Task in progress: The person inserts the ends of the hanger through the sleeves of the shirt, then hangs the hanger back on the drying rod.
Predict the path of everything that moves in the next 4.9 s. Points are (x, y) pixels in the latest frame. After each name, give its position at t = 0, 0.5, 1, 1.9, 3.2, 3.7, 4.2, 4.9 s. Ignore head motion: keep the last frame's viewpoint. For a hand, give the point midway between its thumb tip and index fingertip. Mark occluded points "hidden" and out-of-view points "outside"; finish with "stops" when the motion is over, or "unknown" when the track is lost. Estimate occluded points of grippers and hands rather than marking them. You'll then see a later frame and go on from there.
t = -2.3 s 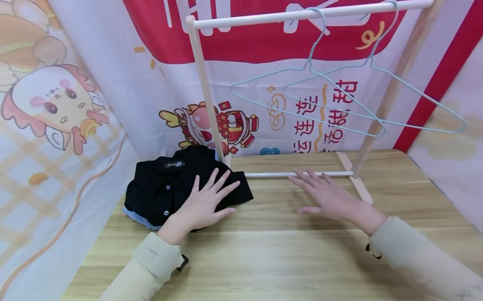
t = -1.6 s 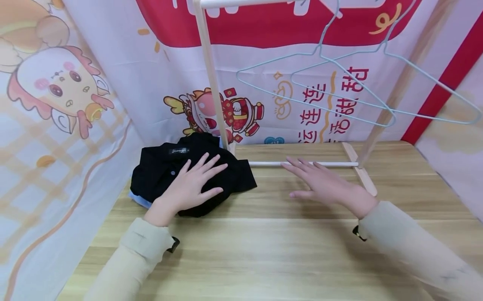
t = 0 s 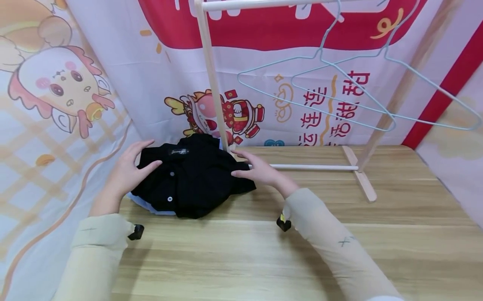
black button-up shirt: (193, 177) (189, 176) (185, 176) (185, 175) (183, 176) (193, 182) (219, 186) (261, 201)
left hand: (156, 151) (145, 159) (146, 167) (150, 166) (151, 168) (162, 169) (186, 173) (228, 179)
right hand: (229, 161) (220, 163) (213, 165) (215, 164) (218, 162) (229, 161) (248, 164) (292, 176)

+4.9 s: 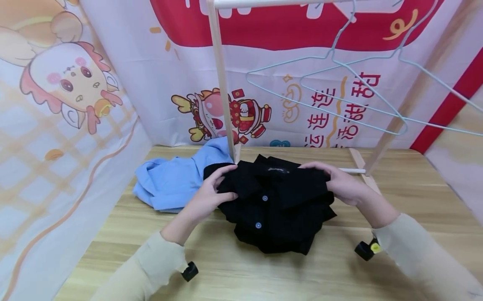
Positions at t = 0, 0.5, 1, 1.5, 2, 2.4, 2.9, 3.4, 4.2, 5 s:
black button-up shirt: (273, 203) (297, 209) (299, 211) (300, 212) (300, 213) (301, 211) (300, 209) stops
left hand: (234, 179) (251, 181) (252, 184) (247, 186) (241, 179) (246, 182) (249, 179) (244, 170) (241, 170) (232, 174)
right hand: (299, 178) (329, 185) (330, 197) (333, 197) (333, 187) (324, 188) (322, 182) (328, 169) (339, 166) (347, 166)

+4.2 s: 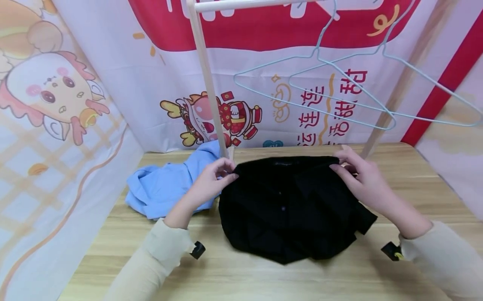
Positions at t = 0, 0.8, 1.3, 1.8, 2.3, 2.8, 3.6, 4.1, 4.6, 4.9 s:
black button-up shirt: (293, 207) (296, 208) (294, 204) (295, 208) (291, 210) (289, 211) (294, 209) (300, 206) (312, 193) (302, 201)
left hand: (233, 173) (225, 178) (218, 164) (226, 175) (251, 184) (239, 168) (243, 186) (219, 181) (205, 151) (214, 161)
right hand: (329, 164) (338, 164) (343, 164) (335, 167) (323, 167) (314, 192) (336, 176) (344, 168) (367, 168) (353, 163)

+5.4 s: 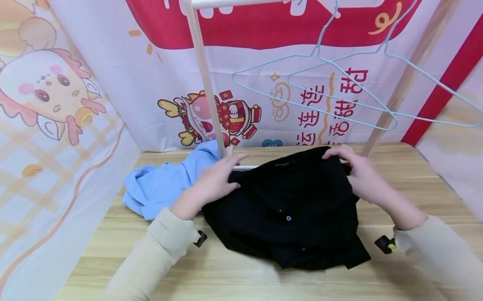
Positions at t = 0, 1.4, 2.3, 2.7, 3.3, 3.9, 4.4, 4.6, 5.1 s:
black button-up shirt: (290, 212) (284, 212) (282, 209) (282, 206) (283, 204) (285, 213) stops
left hand: (241, 171) (226, 175) (219, 159) (213, 153) (213, 147) (222, 177) (230, 176) (219, 153) (211, 158)
right hand: (322, 165) (331, 167) (344, 170) (337, 165) (364, 144) (345, 167) (351, 162) (356, 162) (340, 175)

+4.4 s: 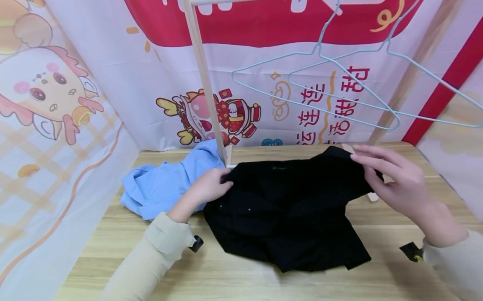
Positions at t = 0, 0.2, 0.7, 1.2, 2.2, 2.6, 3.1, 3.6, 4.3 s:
left hand: (230, 176) (218, 152) (210, 158) (214, 163) (217, 165) stops
right hand: (353, 163) (358, 162) (341, 176) (338, 178) (378, 142) (410, 114) (434, 84) stops

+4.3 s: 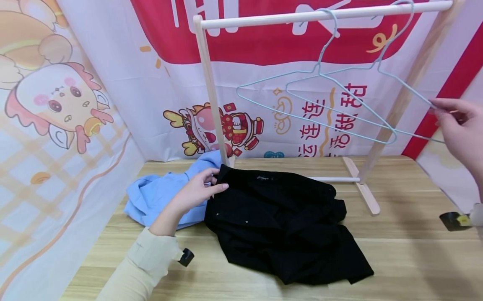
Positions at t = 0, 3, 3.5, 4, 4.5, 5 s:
light blue wire hanger: (379, 97) hidden hidden hidden (351, 179) (322, 185)
left hand: (220, 177) (222, 178) (222, 177) (222, 175) (217, 169) (218, 167)

